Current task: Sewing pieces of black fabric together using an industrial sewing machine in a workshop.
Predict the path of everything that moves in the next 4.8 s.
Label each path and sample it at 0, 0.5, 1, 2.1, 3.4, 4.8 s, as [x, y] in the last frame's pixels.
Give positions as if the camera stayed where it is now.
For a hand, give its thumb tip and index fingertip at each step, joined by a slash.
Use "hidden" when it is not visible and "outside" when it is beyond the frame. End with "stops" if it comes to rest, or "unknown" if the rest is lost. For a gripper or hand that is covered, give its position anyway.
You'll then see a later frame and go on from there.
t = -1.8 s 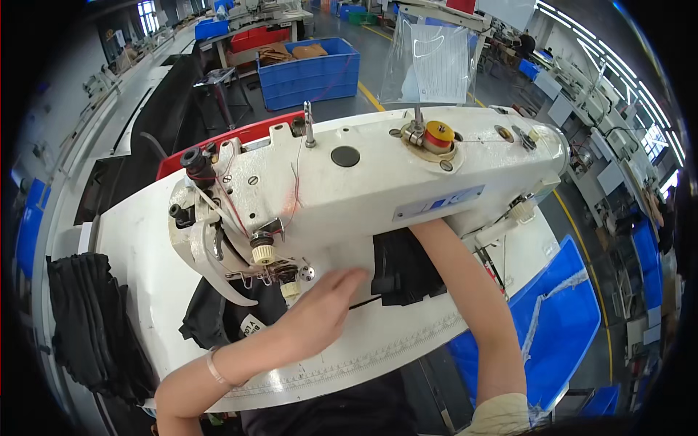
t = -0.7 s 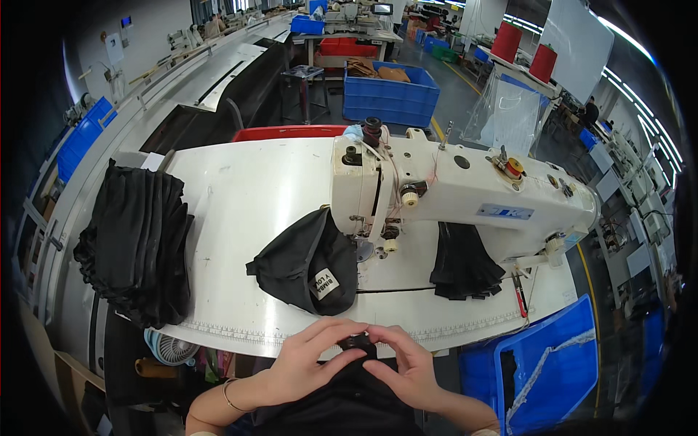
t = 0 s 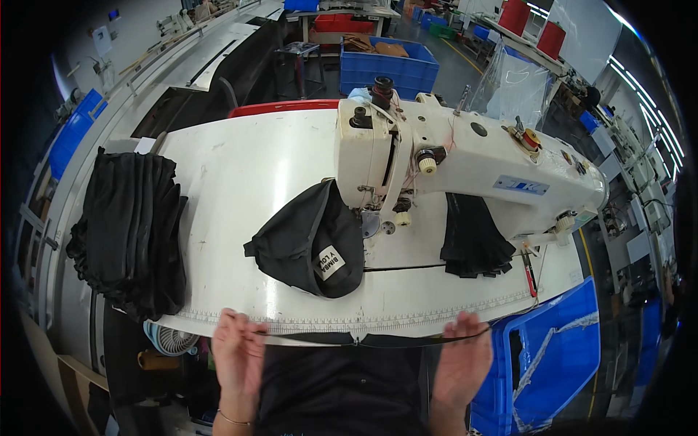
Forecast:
narrow black fabric strip: [357, 340] [336, 400] [363, 377] [369, 322] [365, 329] [365, 304]
black fabric pouch with white label: [309, 243] [309, 243] [309, 243] [266, 221] [255, 225] [273, 210]
left hand: [232, 322]/[232, 316] [306, 409]/[307, 400] [354, 312]/[368, 325] [340, 268]/[349, 255] [331, 286]/[348, 264] [341, 259]/[355, 245]
right hand: [488, 329]/[478, 322] [374, 409]/[364, 373] [374, 380]/[368, 371] [373, 294]/[365, 271] [374, 294]/[363, 270] [382, 281]/[364, 258]

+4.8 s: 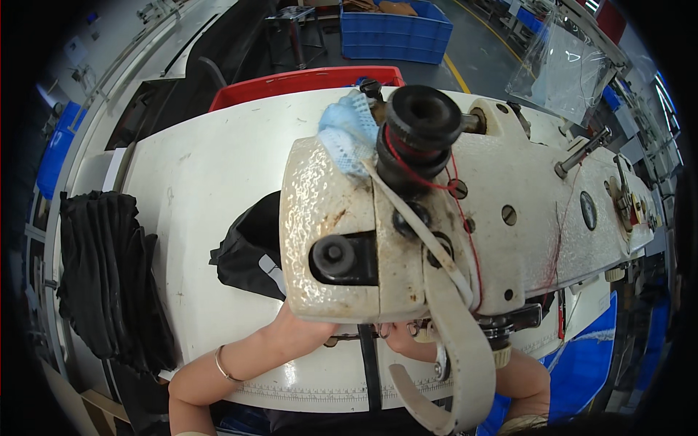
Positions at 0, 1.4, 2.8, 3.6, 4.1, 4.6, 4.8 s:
narrow black fabric strip: [371, 368] hidden [375, 362] [364, 352] [367, 366] stops
black fabric pouch with white label: [253, 251] [248, 311] [311, 358] [304, 352] [315, 341] stops
left hand: [342, 309]/[359, 292] [330, 342]/[349, 324] [336, 415]/[343, 404] [311, 406]/[333, 395] [336, 409]/[352, 396] [342, 411]/[359, 397] [344, 411]/[360, 397]
right hand: [391, 338]/[370, 312] [389, 354]/[375, 339] outside/[363, 396] [385, 421]/[376, 407] [383, 422]/[375, 409] stops

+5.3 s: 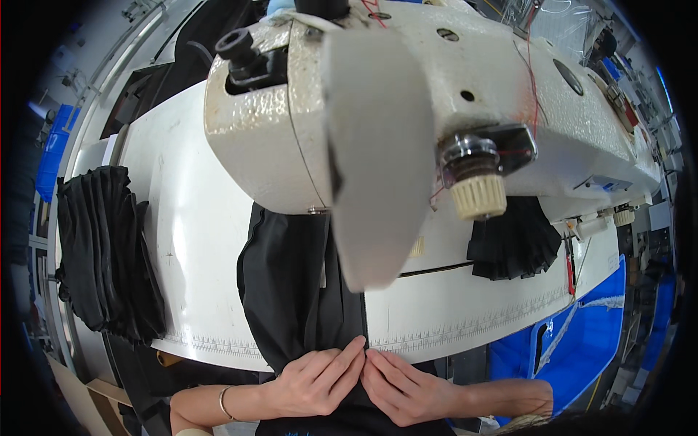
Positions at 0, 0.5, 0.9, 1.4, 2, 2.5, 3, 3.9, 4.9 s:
narrow black fabric strip: [363, 318] [360, 297] hidden hidden hidden [399, 324] [341, 363] [354, 316] [355, 317]
black fabric pouch with white label: [300, 286] [288, 289] [261, 105] [302, 181] [365, 291] [250, 149] [256, 258] [213, 282] [221, 204]
left hand: [340, 369]/[355, 354] [340, 327]/[354, 303] [331, 270]/[349, 248] [309, 286]/[323, 260] [323, 282]/[340, 263] [322, 253]/[342, 225] [311, 321]/[332, 289] [311, 277]/[313, 255] [344, 222]/[347, 178]
right hand: [384, 391]/[373, 374] [380, 343]/[372, 328] [371, 304]/[365, 286] [379, 300]/[369, 283] [382, 291]/[368, 269] [374, 264]/[356, 248] [354, 370]/[327, 345] [344, 294]/[328, 280] [373, 280]/[356, 255]

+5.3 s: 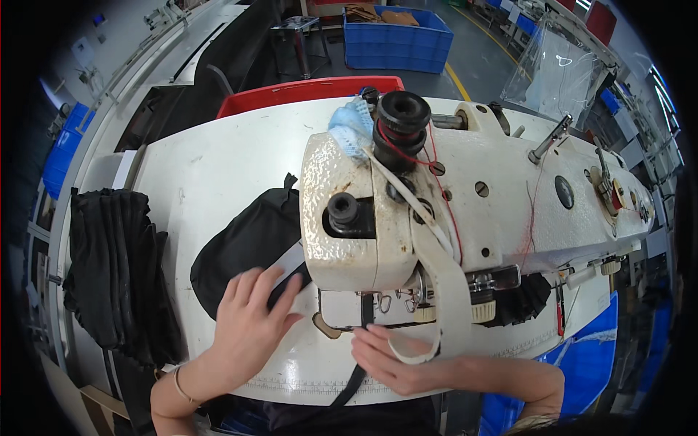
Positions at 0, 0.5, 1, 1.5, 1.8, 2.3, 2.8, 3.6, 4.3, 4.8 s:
narrow black fabric strip: [365, 332] [364, 316] [364, 350] [364, 350] [362, 324] [358, 346] [361, 352] [354, 363] stops
black fabric pouch with white label: [249, 249] [267, 289] [261, 291] [262, 298] [266, 299] [244, 279] [244, 275] [225, 282] [219, 282] [229, 294]
left hand: [284, 314]/[293, 278] [254, 334]/[244, 303] [229, 316]/[221, 303] [323, 354]/[318, 318] [330, 331]/[337, 308] [326, 306]/[338, 290] [322, 317]/[335, 297] [325, 323]/[339, 301] [324, 327]/[336, 307] [332, 325]/[347, 304]
right hand: [384, 358]/[363, 341] [342, 365]/[342, 357] [307, 292]/[299, 278] [322, 345]/[319, 326] [364, 406]/[342, 370] [376, 329]/[358, 310] [370, 324]/[360, 301] [363, 346]/[352, 322] [359, 346]/[355, 328] [363, 343]/[367, 337]

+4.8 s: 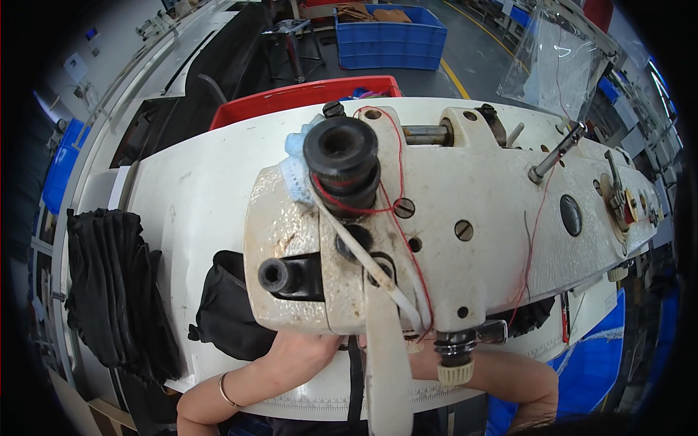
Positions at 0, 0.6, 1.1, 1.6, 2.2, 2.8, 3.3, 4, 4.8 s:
narrow black fabric strip: [356, 371] [361, 372] [359, 371] [360, 366] [358, 362] [358, 359] [342, 365] [358, 379] [366, 349]
black fabric pouch with white label: [229, 308] [237, 308] [229, 283] [241, 279] [244, 279] [250, 278] [256, 306] [241, 325] [310, 343]
left hand: [334, 339]/[349, 318] [337, 340]/[349, 320] [328, 322]/[338, 304] [335, 321]/[347, 308] [335, 325]/[347, 312] [343, 320]/[352, 303] [338, 325]/[355, 313] [344, 348]/[356, 333] [332, 423]/[333, 419]
right hand: [366, 356]/[370, 350] [372, 357]/[356, 349] [367, 340]/[361, 324] [394, 332]/[370, 316] [404, 323]/[375, 309] [393, 326]/[390, 319] [380, 344]/[367, 334] [385, 354]/[369, 340] [384, 410]/[370, 398]

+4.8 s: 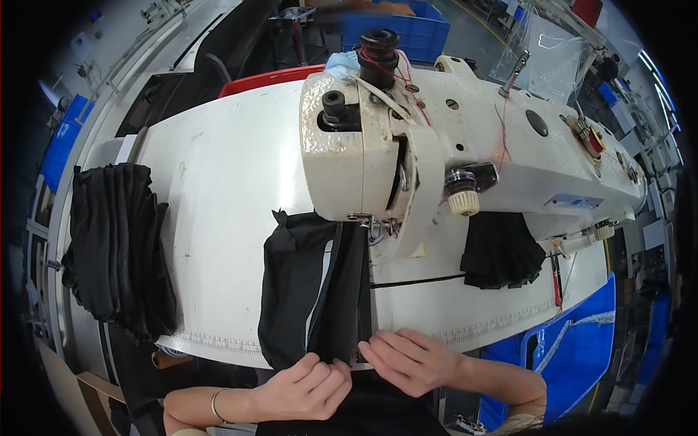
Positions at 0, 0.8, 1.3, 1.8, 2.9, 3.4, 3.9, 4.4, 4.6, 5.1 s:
narrow black fabric strip: [364, 300] [364, 304] [368, 313] [366, 306] hidden hidden hidden hidden hidden hidden
black fabric pouch with white label: [311, 289] [314, 291] [316, 295] [315, 298] hidden hidden hidden [264, 270] [273, 258] [292, 171]
left hand: [331, 376]/[332, 371] [328, 365]/[341, 356] [351, 363]/[359, 352] [350, 365]/[360, 352] [333, 298]/[351, 280] [324, 293]/[348, 279] [331, 303]/[351, 284] [331, 297]/[350, 282] [338, 295]/[359, 279] [340, 256]/[350, 238]
right hand: [384, 362]/[369, 347] [387, 368]/[377, 353] [389, 372]/[381, 357] [392, 374]/[381, 359] [389, 298]/[381, 283] [381, 297]/[376, 282] [385, 300]/[373, 282] [382, 291]/[367, 271] [387, 290]/[371, 269] [398, 278]/[391, 267]

